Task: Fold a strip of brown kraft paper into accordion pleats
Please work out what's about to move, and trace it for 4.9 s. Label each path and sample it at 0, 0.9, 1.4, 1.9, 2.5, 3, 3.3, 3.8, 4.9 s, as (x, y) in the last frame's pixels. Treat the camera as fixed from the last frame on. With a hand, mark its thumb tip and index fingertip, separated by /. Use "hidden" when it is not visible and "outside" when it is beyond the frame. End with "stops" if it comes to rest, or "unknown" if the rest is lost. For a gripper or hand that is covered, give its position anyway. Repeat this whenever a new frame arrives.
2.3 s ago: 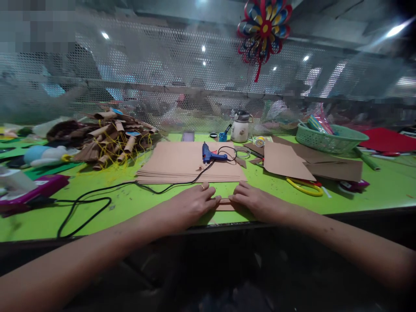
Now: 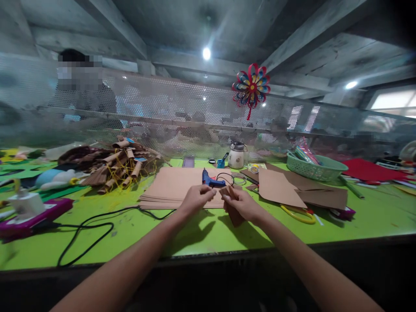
pleated brown kraft paper strip: (232, 206) (229, 222) (235, 226) (235, 227) (237, 237) (236, 228) (232, 218) (232, 222) (231, 229)
left hand: (220, 194)/(218, 197) (221, 218)/(221, 218) (227, 218)/(228, 218) (233, 220)/(234, 224) (233, 235)/(233, 232) (233, 223)/(234, 225) (231, 212)/(230, 222) (226, 219)/(232, 215) (228, 224)/(225, 227)
right hand: (223, 198)/(225, 202) (233, 219)/(231, 220) (243, 239)/(235, 217) (247, 229)/(238, 224) (249, 247)/(237, 230) (254, 230)/(238, 218) (246, 218)/(235, 211) (249, 228)/(234, 213) (233, 226)/(235, 228)

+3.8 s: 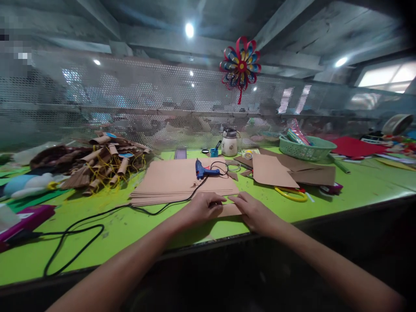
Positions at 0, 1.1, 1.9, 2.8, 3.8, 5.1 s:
left hand: (222, 207)/(227, 203) (224, 212)/(221, 214) (224, 213)/(221, 216) (222, 214)/(221, 222) (223, 215)/(219, 221) (224, 214)/(221, 216)
right hand: (244, 213)/(229, 200) (229, 213)/(231, 215) (233, 215)/(237, 216) (239, 214)/(239, 217) (238, 217)/(239, 219) (230, 213)/(235, 214)

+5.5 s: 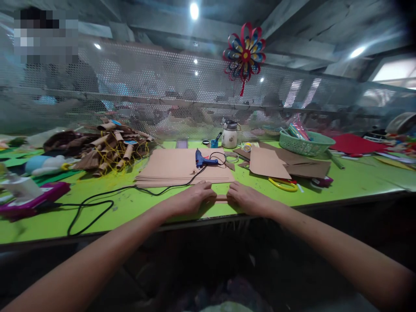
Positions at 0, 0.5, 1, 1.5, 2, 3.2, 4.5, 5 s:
pleated brown kraft paper strip: (221, 198) (222, 199) (222, 201) (220, 200) (219, 198) (222, 194) (214, 193) (210, 193)
left hand: (211, 201)/(213, 204) (212, 206)/(216, 204) (209, 204)/(220, 203) (214, 198)/(214, 202) (223, 191)/(212, 201) (229, 195)/(224, 197) (218, 188)/(219, 191) (212, 187)/(215, 193)
right hand: (237, 201)/(232, 202) (237, 204)/(230, 205) (237, 204)/(229, 202) (231, 202)/(229, 203) (230, 199)/(226, 198) (224, 180)/(226, 185) (229, 181)/(220, 185) (216, 201)/(209, 205)

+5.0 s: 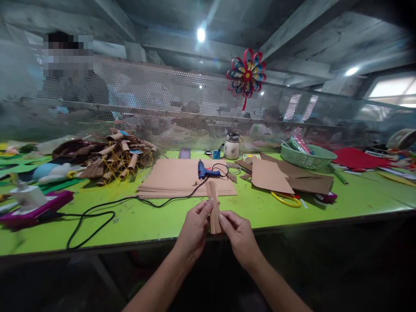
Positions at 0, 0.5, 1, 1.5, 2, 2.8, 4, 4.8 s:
pleated brown kraft paper strip: (214, 207) (217, 213) (215, 217) (220, 223) (220, 226) (222, 228) (222, 215) (208, 183)
left hand: (216, 201)/(219, 207) (219, 206)/(220, 212) (228, 213)/(222, 213) (229, 216)/(227, 218) (229, 219)/(227, 220) (229, 225)/(226, 221) (230, 207)/(225, 209) (215, 179)/(210, 180)
right hand: (220, 216)/(212, 220) (221, 223)/(216, 224) (227, 228)/(222, 228) (236, 229)/(230, 237) (236, 229)/(229, 235) (237, 232)/(231, 236) (238, 227)/(235, 237) (283, 182)/(282, 188)

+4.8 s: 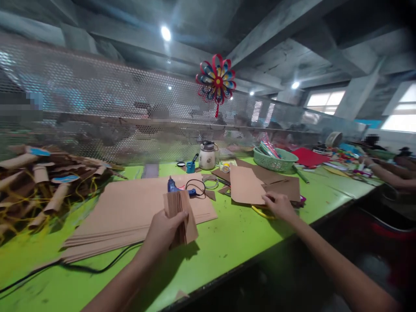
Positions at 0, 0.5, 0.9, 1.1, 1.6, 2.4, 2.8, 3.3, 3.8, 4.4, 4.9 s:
pleated brown kraft paper strip: (181, 217) (182, 219) (183, 220) (185, 222) (176, 213) (171, 246) (168, 284) (166, 296) (167, 294) (179, 306) outside
notched brown kraft paper sheet: (248, 186) (248, 182) (254, 173) (253, 176) stops
large scissors with yellow and red handles: (261, 211) (261, 211) (261, 211) (253, 202) (261, 208) (236, 272) (240, 298) (241, 309) outside (238, 306) outside
left hand: (190, 212)/(185, 211) (191, 214)/(186, 212) (194, 216)/(188, 214) (194, 218)/(191, 214) (183, 206)/(182, 203) (187, 231)/(180, 220) (192, 267)/(184, 249) (189, 274)/(181, 254) (187, 274)/(180, 256) (196, 288)/(189, 269) (196, 294)/(191, 269)
right hand: (264, 197)/(264, 203) (263, 189)/(265, 188) (271, 179)/(270, 179) (264, 211)/(254, 201) (268, 211)/(259, 204) outside/(233, 272) outside/(233, 299) outside/(233, 311) outside/(233, 307) outside/(232, 306) outside

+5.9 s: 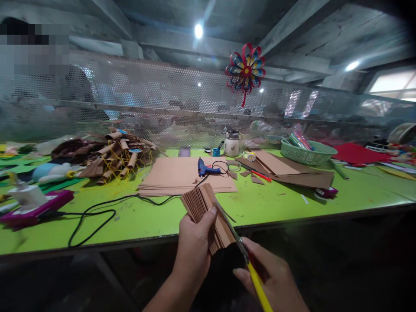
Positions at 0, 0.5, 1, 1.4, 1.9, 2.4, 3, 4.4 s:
pleated brown kraft paper strip: (208, 218) (209, 218) (211, 221) (214, 223) (216, 227) (212, 227) hidden (215, 194)
large scissors with yellow and red handles: (245, 253) (244, 252) (244, 250) (243, 248) (242, 244) (246, 244) (267, 192) (265, 182)
left hand: (220, 207)/(216, 204) (221, 208)/(216, 207) (224, 211)/(219, 210) (226, 214)/(220, 212) (228, 217)/(222, 216) (225, 217)/(219, 216) unknown
right hand: (237, 269)/(238, 243) (237, 268)/(238, 241) (234, 265)/(236, 237) (234, 261)/(237, 234) (233, 261)/(237, 232) (237, 256)/(241, 231) (270, 193)/(267, 185) (220, 192)/(212, 172)

